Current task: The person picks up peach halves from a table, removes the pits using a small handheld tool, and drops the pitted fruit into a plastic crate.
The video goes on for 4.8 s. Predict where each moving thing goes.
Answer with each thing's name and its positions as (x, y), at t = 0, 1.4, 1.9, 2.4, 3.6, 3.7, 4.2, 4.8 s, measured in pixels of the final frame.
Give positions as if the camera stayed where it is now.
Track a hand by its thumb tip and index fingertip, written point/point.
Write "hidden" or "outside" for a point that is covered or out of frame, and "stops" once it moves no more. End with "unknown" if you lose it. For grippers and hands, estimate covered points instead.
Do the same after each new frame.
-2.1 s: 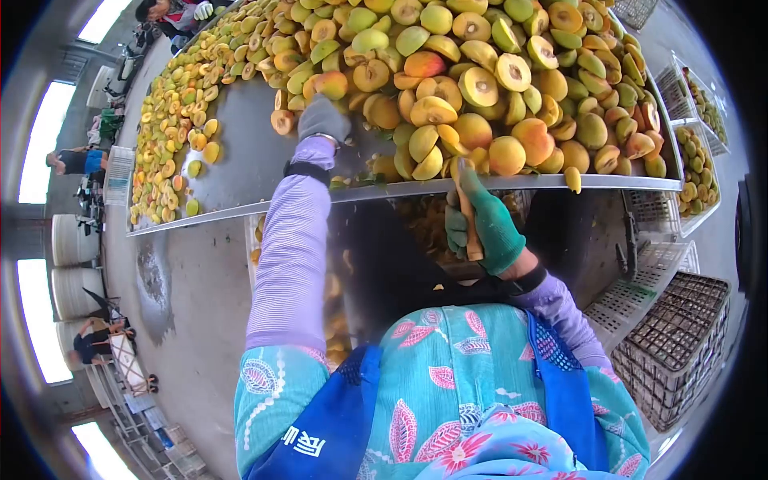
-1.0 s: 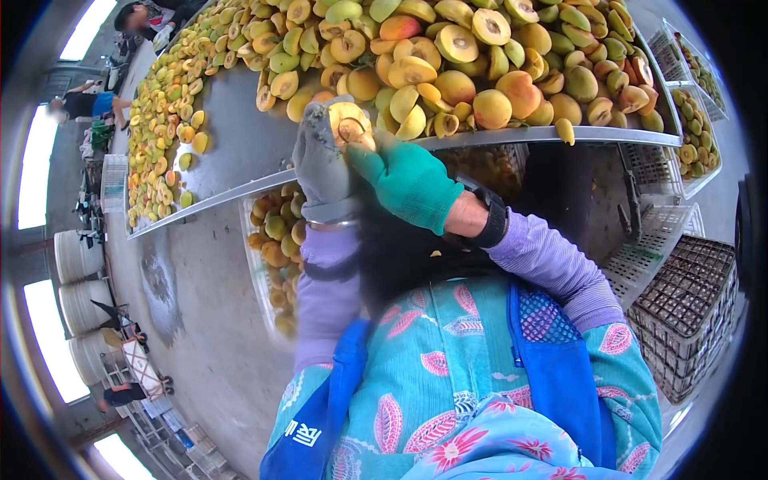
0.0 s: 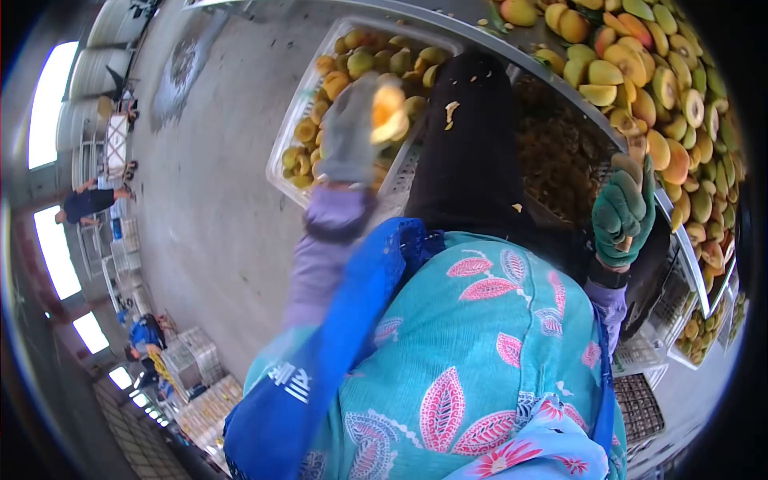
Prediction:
wooden-handled pitting tool: (631, 180) (612, 80) (610, 92) (619, 102) (679, 210) (678, 220) (620, 165) (623, 92)
yellow peach half: hidden (580, 14) (621, 70) (626, 80) (682, 121) (571, 53) hidden hidden
yellow peach half: hidden hidden hidden (529, 13) (529, 13) (529, 13) (529, 13) (550, 0)
left hand: (391, 114)/(385, 91) outside (618, 31)/(624, 54) (625, 39)/(630, 60) (684, 63)/(690, 114) outside/(587, 43) (383, 102)/(374, 99) outside
right hand: (646, 161)/(638, 174) (613, 89)/(605, 90) (612, 91)/(592, 93) (617, 100)/(596, 97) (693, 163)/(685, 198) (696, 169)/(683, 202) (638, 129)/(619, 145) (624, 88)/(604, 101)

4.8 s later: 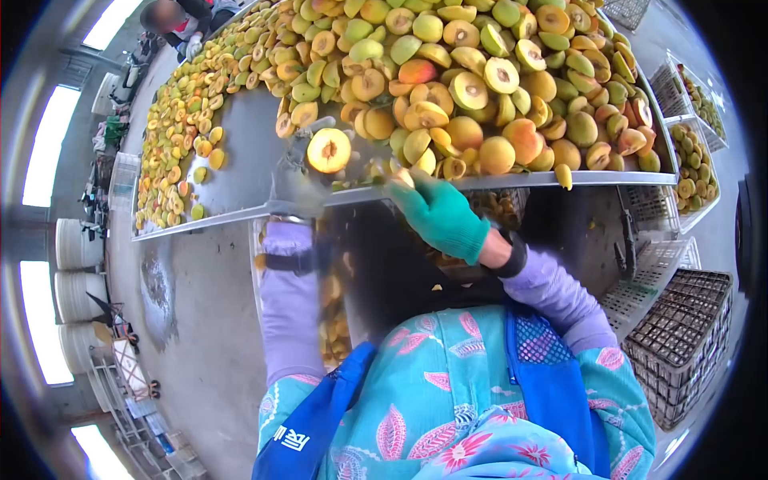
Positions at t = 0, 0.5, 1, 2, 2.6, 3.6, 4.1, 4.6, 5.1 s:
wooden-handled pitting tool: (403, 180) (384, 179) (387, 192) hidden (439, 210) (455, 241) (442, 249) (423, 224) (449, 220)
yellow peach half: (329, 150) (368, 162) (379, 168) (425, 164) (415, 152) (453, 172) (301, 258) hidden hidden
left hand: (317, 139)/(338, 127) (335, 150)/(367, 136) (353, 151)/(378, 145) (409, 131)/(426, 144) (396, 130)/(416, 131) (454, 148)/(463, 164) (307, 264)/(304, 253) (263, 284)/(257, 291) (370, 150)/(363, 115)
right hand: (394, 184)/(401, 196) (376, 187)/(387, 194) (372, 195)/(379, 206) (416, 182)/(411, 221) (422, 174)/(414, 219) (447, 192)/(438, 229) (438, 213)/(433, 239) (409, 184)/(407, 213) (432, 170)/(427, 203)

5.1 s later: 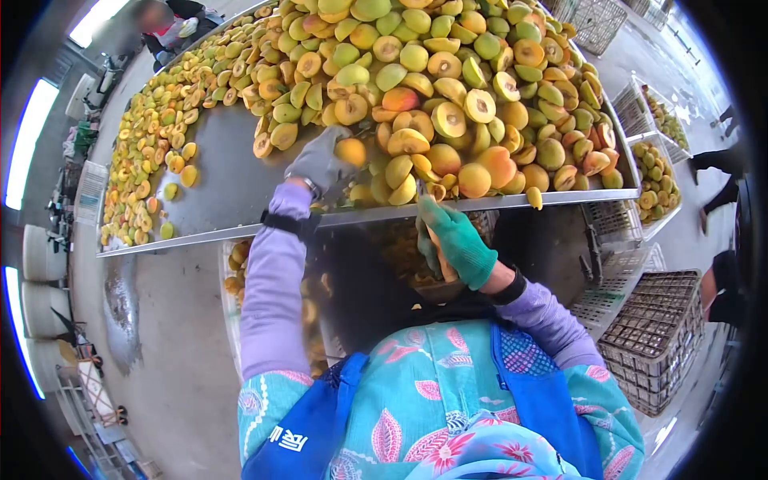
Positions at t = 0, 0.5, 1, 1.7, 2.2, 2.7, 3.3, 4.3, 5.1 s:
wooden-handled pitting tool: (437, 240) (382, 198) (395, 204) (425, 257) (423, 237) (420, 224) (409, 198) (402, 256) (373, 227)
yellow peach half: (350, 152) (367, 181) (388, 182) (416, 186) (416, 172) hidden hidden hidden hidden
yellow peach half: (283, 136) (283, 136) (283, 136) (283, 136) (283, 136) (283, 136) (271, 153) (389, 191) hidden
left hand: (353, 173)/(347, 139) (365, 176)/(362, 160) (360, 163)/(370, 162) (405, 159)/(413, 160) (387, 153)/(409, 159) (259, 309)/(241, 300) (279, 150)/(270, 146) (373, 170)/(390, 167) (270, 243)/(249, 231)
right hand: (422, 194)/(415, 225) (378, 211)/(384, 206) (389, 208)/(389, 220) (419, 198)/(402, 240) (422, 195)/(418, 226) (416, 184)/(407, 212) (402, 191)/(396, 185) (389, 205)/(383, 243) (372, 191)/(368, 221)

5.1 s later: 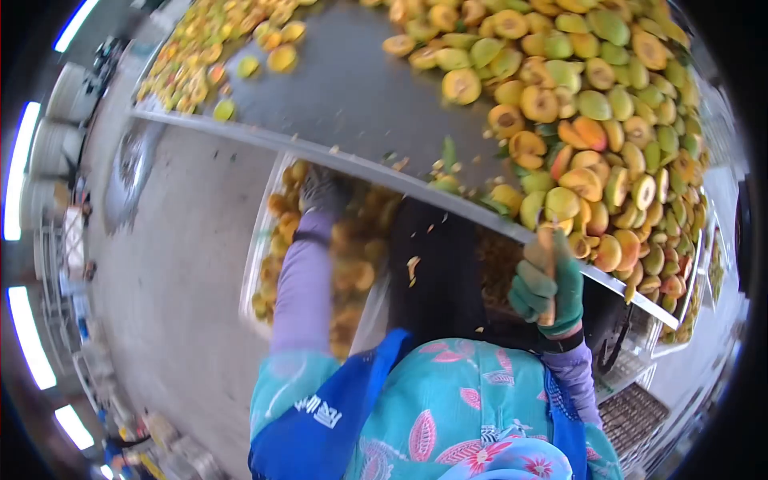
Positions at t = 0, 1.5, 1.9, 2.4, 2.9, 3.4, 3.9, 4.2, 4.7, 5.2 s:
wooden-handled pitting tool: (546, 270) (578, 246) (578, 269) (575, 316) (570, 311) (535, 330) (540, 341) (544, 322) (566, 306) (546, 239)
yellow-green peach half: hidden (596, 235) (586, 239) (589, 246) (594, 242) (522, 263) (426, 284) hidden hidden hidden
yellow peach half: (461, 85) (461, 85) (461, 85) (461, 85) (461, 85) (461, 85) (461, 85) (461, 85) (445, 119) (518, 211)
left hand: (351, 180)/(331, 154) (600, 222)/(599, 211) (590, 216)/(588, 218) (600, 226)/(597, 226) (603, 248)/(604, 240) (574, 272)/(572, 265) (391, 266)/(422, 260) (313, 343)/(297, 334) (457, 133)/(440, 112) (539, 190)/(561, 194)
right hand: (562, 231)/(547, 263) (584, 251)/(553, 251) (586, 268)/(550, 269) (601, 259)/(579, 298) (596, 270)/(587, 299) (564, 287)/(546, 314) (557, 306)/(543, 344) (555, 289)/(534, 307) (586, 260)/(563, 279) (545, 250)/(544, 248)

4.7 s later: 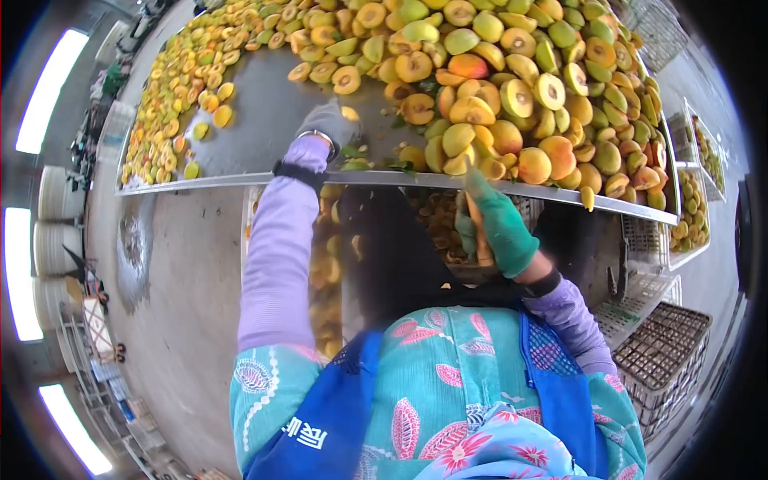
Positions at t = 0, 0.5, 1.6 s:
wooden-handled pitting tool: (476, 222) (427, 169) (459, 246)
yellow peach half: (348, 115) (410, 159) (463, 181)
left hand: (350, 121)/(335, 112) (377, 128)/(418, 124) (463, 171)/(471, 158)
right hand: (475, 170)/(461, 198) (422, 176)/(438, 179) (459, 193)/(450, 225)

